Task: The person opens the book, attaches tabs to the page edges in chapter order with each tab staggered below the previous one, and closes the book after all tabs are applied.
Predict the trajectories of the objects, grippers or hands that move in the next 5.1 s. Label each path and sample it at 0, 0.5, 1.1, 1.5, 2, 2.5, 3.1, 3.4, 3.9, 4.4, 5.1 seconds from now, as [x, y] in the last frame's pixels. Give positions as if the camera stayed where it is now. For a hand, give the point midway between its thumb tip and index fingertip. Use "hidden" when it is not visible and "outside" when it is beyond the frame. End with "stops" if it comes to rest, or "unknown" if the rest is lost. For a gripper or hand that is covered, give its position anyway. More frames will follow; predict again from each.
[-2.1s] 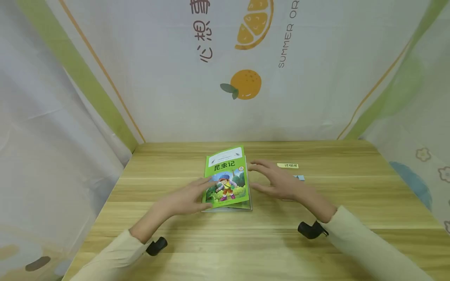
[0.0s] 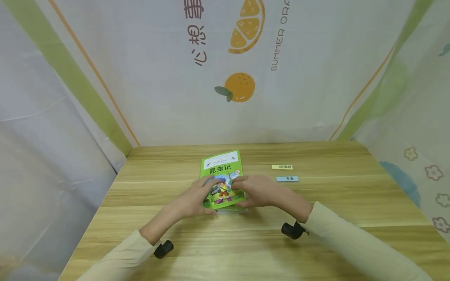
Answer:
green illustrated book: [224, 183] [224, 183] [224, 184] [220, 184] [206, 183] stops
left hand: [216, 197] [217, 196] [211, 191] [190, 177] [168, 176] [196, 190] [224, 201] [227, 200] [229, 201] [210, 202] [211, 202]
right hand: [231, 200] [231, 198] [249, 188] [267, 191] [272, 189] [255, 187] [230, 205] [234, 205] [238, 205] [231, 204] [232, 207]

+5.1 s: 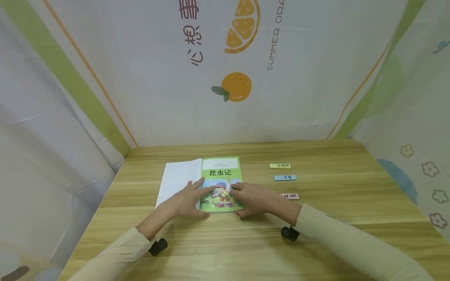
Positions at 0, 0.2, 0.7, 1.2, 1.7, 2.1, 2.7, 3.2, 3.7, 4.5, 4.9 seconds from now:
green illustrated book: [202, 184] [205, 184] [214, 186] [214, 186] [215, 183] stops
left hand: [209, 202] [213, 202] [224, 204] [220, 205] [222, 201] [221, 199] [220, 195] [225, 189] [209, 181] [184, 180] [202, 186]
right hand: [231, 206] [234, 206] [244, 207] [245, 207] [246, 203] [249, 199] [242, 187] [246, 178] [261, 183] [253, 195] [242, 201]

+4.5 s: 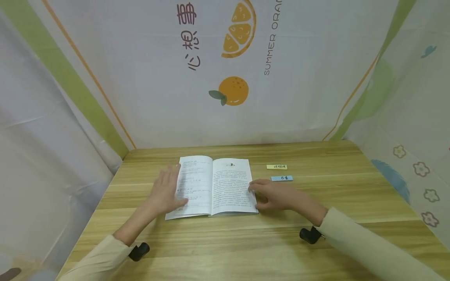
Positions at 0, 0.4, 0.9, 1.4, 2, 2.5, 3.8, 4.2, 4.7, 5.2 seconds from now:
left hand: [180, 183] [197, 189] [211, 197] [208, 198] [205, 198] [206, 199] [219, 195] [208, 183] [183, 174] [187, 196]
right hand: [249, 200] [237, 205] [239, 208] [243, 207] [243, 205] [243, 205] [240, 182] [248, 184] [247, 194] [238, 213]

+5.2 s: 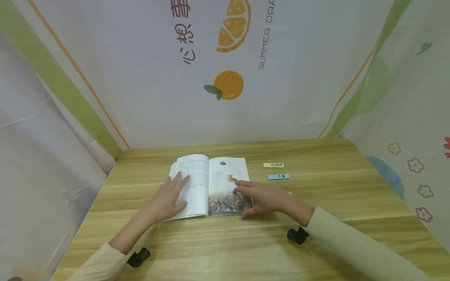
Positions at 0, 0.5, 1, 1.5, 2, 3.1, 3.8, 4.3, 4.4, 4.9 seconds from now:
left hand: [184, 190] [206, 194] [206, 196] [208, 197] [213, 203] [205, 186] [179, 173] [195, 186] [199, 189] [211, 195]
right hand: [234, 205] [234, 206] [238, 204] [237, 201] [239, 192] [251, 185] [245, 191] [231, 203] [228, 205] [226, 208]

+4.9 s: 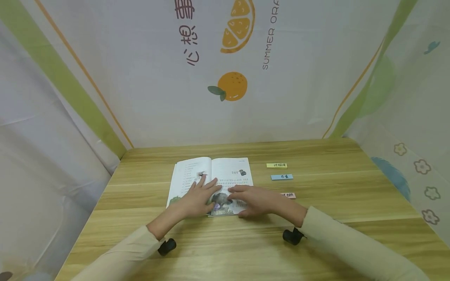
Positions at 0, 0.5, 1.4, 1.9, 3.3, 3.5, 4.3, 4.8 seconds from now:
yellow sticky tab pad: [276, 165] [276, 165] [276, 165] [276, 166] [265, 172] [257, 174] [245, 178] [234, 179]
right hand: [229, 209] [238, 209] [274, 166] [276, 168] [266, 175] [259, 176] [246, 181] [235, 182]

